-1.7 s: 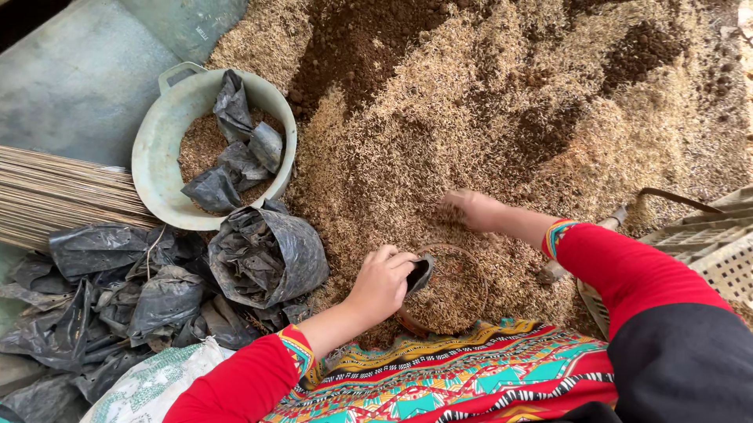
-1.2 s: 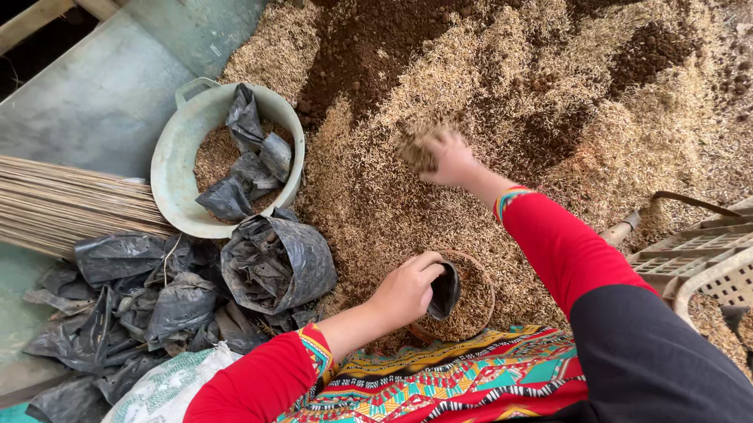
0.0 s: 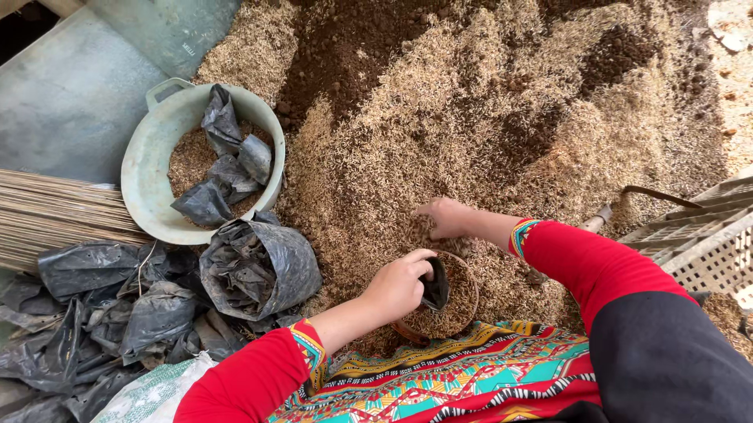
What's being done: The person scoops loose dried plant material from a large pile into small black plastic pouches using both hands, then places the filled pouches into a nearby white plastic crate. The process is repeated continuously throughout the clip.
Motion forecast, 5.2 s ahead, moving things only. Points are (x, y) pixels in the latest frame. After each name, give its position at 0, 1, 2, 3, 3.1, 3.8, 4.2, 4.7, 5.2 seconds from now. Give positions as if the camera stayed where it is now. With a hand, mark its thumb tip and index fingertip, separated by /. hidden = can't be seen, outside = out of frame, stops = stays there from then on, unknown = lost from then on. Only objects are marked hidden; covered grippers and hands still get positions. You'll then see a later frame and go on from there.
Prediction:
small black plastic pouch: (434, 283) (435, 272) (436, 273) (417, 276) (424, 278) (431, 272) (432, 275) (430, 276) (426, 278)
left hand: (414, 283)/(428, 278) (418, 274)/(424, 259) (417, 269)/(430, 251) (403, 272)/(418, 251) (403, 276)/(419, 256) (431, 284)/(434, 278) (423, 275)/(428, 271) (420, 276)/(426, 271) (416, 276)/(424, 270)
right hand: (434, 233)/(418, 212) (430, 239)/(428, 230) (430, 246)/(434, 216) (448, 285)/(438, 285) (449, 272)/(437, 277) (455, 223)/(447, 216) (463, 208)/(468, 207) (465, 206)/(456, 200) (472, 201)/(475, 202)

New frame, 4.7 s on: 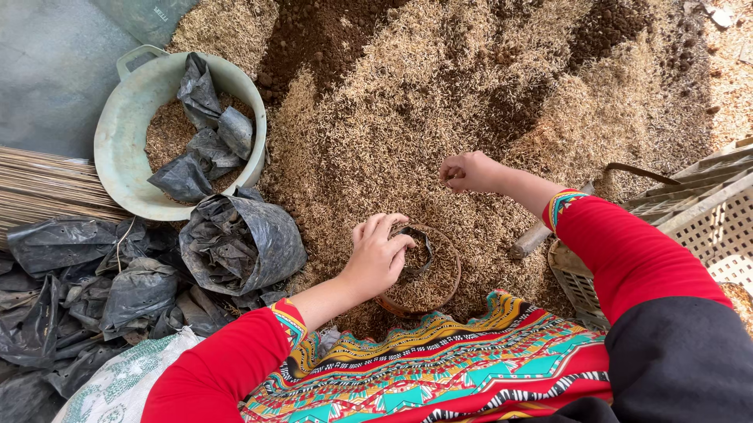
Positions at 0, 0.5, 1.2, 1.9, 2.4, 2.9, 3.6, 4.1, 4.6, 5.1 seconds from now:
small black plastic pouch: (413, 253) (409, 254) (411, 254) (411, 255) (413, 253) (400, 244) (412, 251) (409, 251) stops
left hand: (403, 253)/(409, 248) (399, 252)/(407, 246) (398, 253)/(406, 247) (393, 251)/(405, 238) (393, 253)/(406, 231) (392, 247)/(394, 241) (402, 263)/(404, 242) (391, 251)/(399, 231) stops
right hand: (450, 184)/(442, 179) (458, 180)/(461, 182) (476, 188)/(458, 180) (454, 201)/(452, 186) (429, 214)/(427, 212) (424, 251)/(410, 227) (420, 220)/(424, 201) (416, 239)/(401, 229) (420, 245)/(407, 240) (406, 246)/(402, 236)

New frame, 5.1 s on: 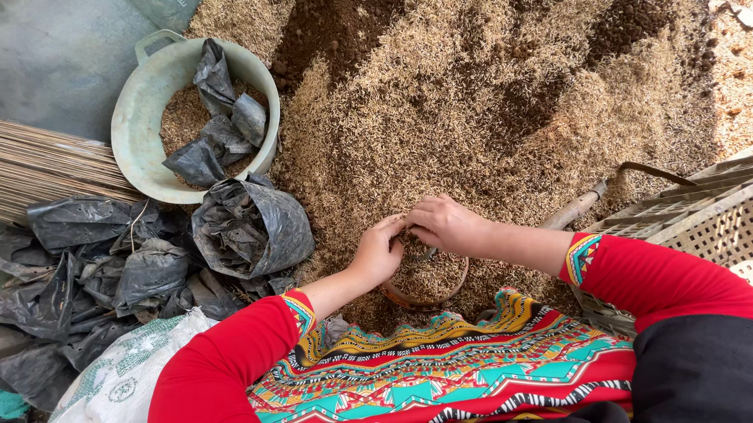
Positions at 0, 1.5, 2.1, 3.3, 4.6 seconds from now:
left hand: (396, 241)/(405, 220) (402, 270)/(412, 253) (402, 259)/(410, 250) (407, 231)/(398, 227) (400, 230)/(393, 237)
right hand: (413, 235)/(409, 225) (461, 255)/(447, 242) (436, 252)/(413, 241) (450, 267)/(437, 262) (429, 250)/(411, 242)

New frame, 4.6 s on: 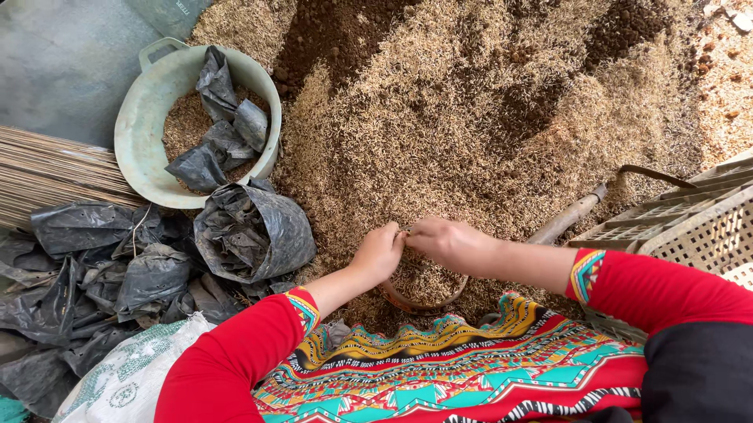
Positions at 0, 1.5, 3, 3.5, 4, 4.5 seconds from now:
left hand: (402, 233)/(395, 240) (418, 255)/(414, 275) (412, 272)/(424, 248) (402, 266)/(407, 260) stops
right hand: (430, 253)/(413, 245) (427, 240)/(428, 236) (472, 227)/(463, 219) (437, 244)/(414, 233) (436, 256)/(425, 253) (433, 247)/(414, 241)

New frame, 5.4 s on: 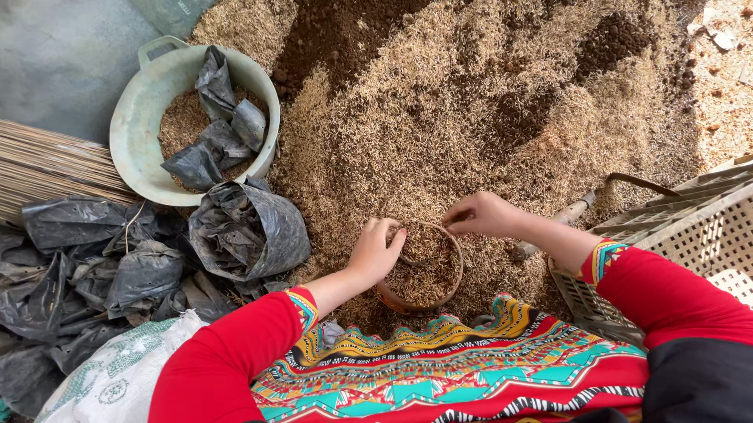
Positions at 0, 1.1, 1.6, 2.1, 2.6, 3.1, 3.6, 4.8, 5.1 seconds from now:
small black plastic pouch: (414, 244) (410, 256) (414, 251) (414, 243) (415, 245) (416, 244) (416, 245) (708, 252) (655, 246)
left hand: (403, 233)/(396, 230) (399, 243)/(400, 264) (399, 239)/(386, 252) (408, 231)/(408, 225) (410, 246)/(396, 229) (411, 241)/(402, 225) (402, 235)/(400, 224) (471, 263)/(467, 263) (462, 266)/(462, 267)
right hand: (455, 232)/(449, 226) (426, 255)/(410, 251) (425, 236)/(415, 233) (416, 237)/(418, 231) (416, 239)/(410, 224) (419, 240)/(413, 219) (419, 236)/(416, 225) (735, 254)/(724, 255) (672, 242)/(669, 235)

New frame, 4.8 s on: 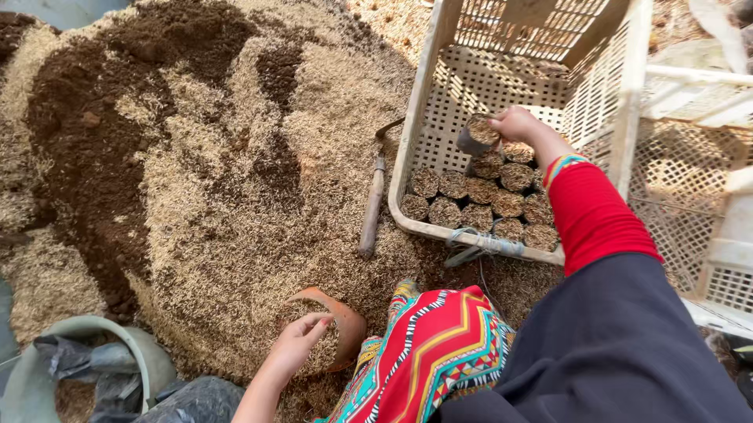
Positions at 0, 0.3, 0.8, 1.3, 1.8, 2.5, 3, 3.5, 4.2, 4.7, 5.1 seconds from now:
small black plastic pouch: (478, 134) (458, 155) (458, 161) hidden hidden hidden hidden hidden hidden hidden hidden
small black plastic pouch: hidden hidden hidden hidden hidden (164, 408) (203, 363) (208, 354) (239, 347) (220, 364) (229, 371)
left hand: (326, 323)/(332, 319) (327, 328)/(334, 324) (286, 337)/(292, 330) outside outside (140, 402)/(146, 414) (177, 363)/(170, 374) (206, 364)/(204, 367) (226, 376)/(220, 361) (209, 375)/(206, 354) (212, 377)/(219, 364)
right hand: (488, 122)/(488, 125) (461, 144)/(459, 140) (461, 157)/(462, 152) (396, 128)/(387, 121) (216, 409)/(212, 410) (191, 395)/(189, 381) (213, 345)/(208, 346) (219, 345)/(209, 335) (254, 331)/(245, 318) (259, 348)/(247, 351) (241, 243)/(225, 228)

